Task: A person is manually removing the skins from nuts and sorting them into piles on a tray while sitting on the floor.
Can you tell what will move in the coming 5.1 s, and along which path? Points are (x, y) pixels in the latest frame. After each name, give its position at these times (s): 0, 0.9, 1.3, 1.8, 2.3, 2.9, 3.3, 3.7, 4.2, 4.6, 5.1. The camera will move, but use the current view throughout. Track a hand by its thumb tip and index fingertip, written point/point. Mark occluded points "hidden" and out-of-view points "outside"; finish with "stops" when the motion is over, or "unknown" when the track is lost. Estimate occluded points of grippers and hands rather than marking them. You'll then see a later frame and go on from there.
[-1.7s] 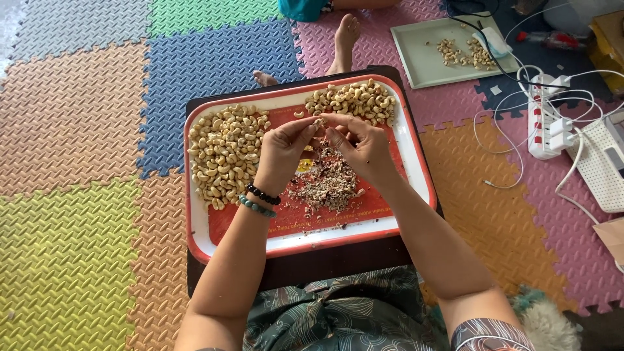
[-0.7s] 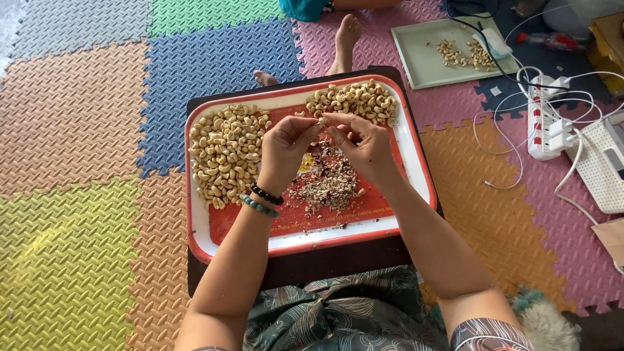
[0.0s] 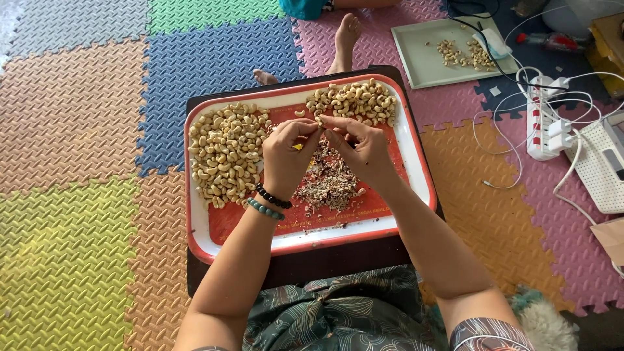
small dark peeling knife: (352, 142) (355, 140) (357, 135) (355, 136) (354, 138) (352, 139) (353, 139) (350, 141) (370, 148) (354, 135) (353, 136)
left hand: (318, 129)/(315, 127) (322, 130)/(319, 130) (322, 131)/(318, 130) (318, 125)/(318, 124) (318, 127)/(317, 126) (311, 124)/(317, 113) (318, 126)/(320, 117) (321, 129)/(320, 119) (322, 130)/(321, 120) (318, 125)/(318, 112) (317, 126)/(317, 115)
right hand: (323, 129)/(320, 117) (327, 127)/(324, 117) (334, 128)/(328, 117) (331, 126)/(327, 113) (330, 123)/(325, 115) (327, 126)/(322, 115) (326, 127)/(322, 117) (322, 128)/(319, 111) (329, 131)/(321, 117) (330, 127)/(325, 104) (331, 127)/(330, 106)

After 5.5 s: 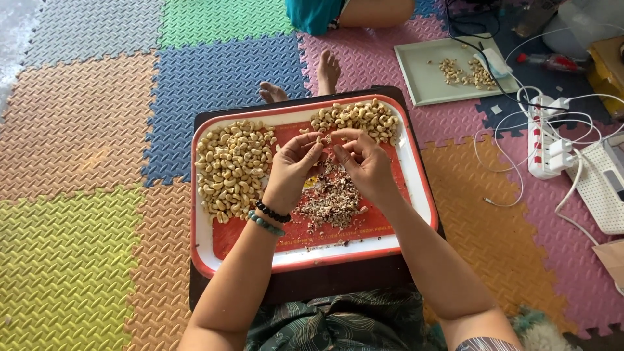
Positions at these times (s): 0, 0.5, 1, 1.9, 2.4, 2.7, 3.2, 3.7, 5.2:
small dark peeling knife: (355, 157) (356, 158) (356, 159) (350, 163) (356, 159) (373, 146) (359, 156) (372, 148) (349, 165)
cashew nut: (325, 140) (326, 141) (327, 146) (322, 151) (323, 153) (274, 135) hidden hidden hidden
left hand: (320, 145)/(321, 136) (323, 146)/(322, 138) (326, 148)/(327, 136) (319, 153)/(322, 140) (320, 155)/(324, 142) (274, 139)/(273, 131) (302, 138)/(311, 132) (321, 135)/(325, 131) (322, 155)/(320, 141)
right hand: (334, 148)/(333, 136) (332, 148)/(331, 143) (332, 146)/(327, 141) (326, 158)/(324, 143) (332, 152)/(326, 142) (355, 137)/(352, 122) (339, 155)/(340, 133) (355, 139)/(353, 119) (328, 161)/(322, 146)

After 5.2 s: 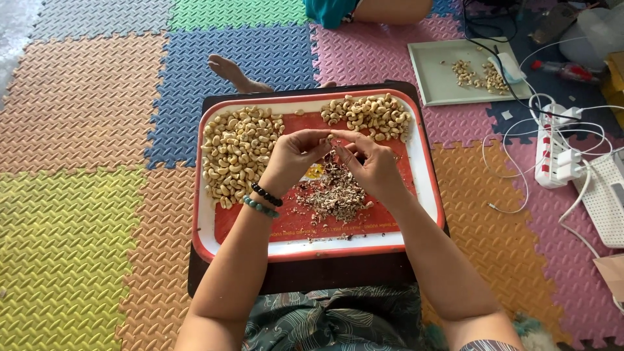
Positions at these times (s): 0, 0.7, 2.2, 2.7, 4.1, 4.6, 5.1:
small dark peeling knife: (359, 157) (370, 165) (358, 157) (357, 157) (357, 155) (369, 162) (356, 157)

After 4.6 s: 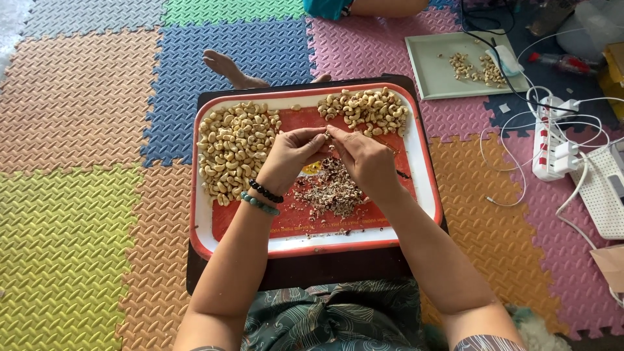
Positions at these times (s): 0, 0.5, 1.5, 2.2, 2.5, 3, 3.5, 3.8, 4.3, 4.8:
small dark peeling knife: (367, 158) (353, 153) (357, 149) (359, 150) (363, 158) (357, 152) (356, 153) (357, 154) (359, 149) (379, 137)
left hand: (325, 136)/(329, 129) (325, 138)/(328, 129) (328, 138)/(324, 128) (330, 140)/(326, 131) (328, 141)/(324, 133) (330, 141)/(326, 132) (330, 142)/(326, 133) (330, 142)/(326, 133) (331, 142)/(328, 133) (297, 129)/(299, 114)
right hand: (333, 142)/(327, 129) (330, 142)/(327, 127) (335, 141)/(331, 127) (335, 136)/(330, 125) (331, 139)/(326, 130) (333, 138)/(330, 130) (331, 139)/(327, 128) (330, 140)/(325, 129) (334, 137)/(329, 130) (364, 124)/(358, 119)

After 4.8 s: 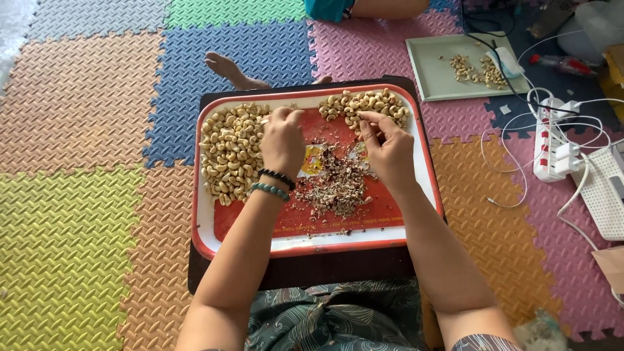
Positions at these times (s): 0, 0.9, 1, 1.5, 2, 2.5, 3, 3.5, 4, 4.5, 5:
small dark peeling knife: (380, 137) (381, 136) (381, 136) (379, 139) (360, 150) (359, 151) (372, 141) (358, 145) (360, 144) (367, 140) (359, 156)
cashew nut: hidden hidden hidden (325, 129) (331, 139) (331, 147) (321, 162) (323, 139) (332, 141) (336, 144) (322, 132)
left hand: (298, 129)/(301, 114) (320, 129)/(321, 126) (323, 129)/(322, 128) (328, 130)/(330, 121) (329, 142)/(323, 117) (324, 141)/(324, 127) (318, 166)/(323, 159) (321, 140)/(323, 129) (327, 142)/(328, 136) (333, 144)/(337, 140) (316, 132)/(323, 123)
right hand: (365, 124)/(359, 119) (364, 122)/(360, 113) (365, 123)/(361, 115) (359, 125)/(355, 117) (334, 146)/(331, 133) (336, 146)/(328, 137) (353, 135)/(350, 121) (329, 155)/(340, 114) (333, 151)/(346, 111) (338, 144)/(352, 106) (331, 144)/(326, 130)

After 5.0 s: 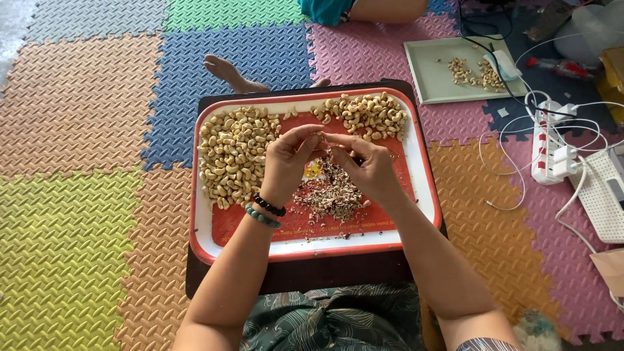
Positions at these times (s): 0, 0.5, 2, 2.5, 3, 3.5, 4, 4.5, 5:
left hand: (314, 136)/(321, 128) (315, 137)/(320, 128) (327, 148)/(325, 125) (323, 146)/(324, 127) (324, 147)/(325, 130) (322, 147)/(325, 133) (320, 146)/(327, 137) (316, 140)/(320, 134) (325, 144)/(323, 127)

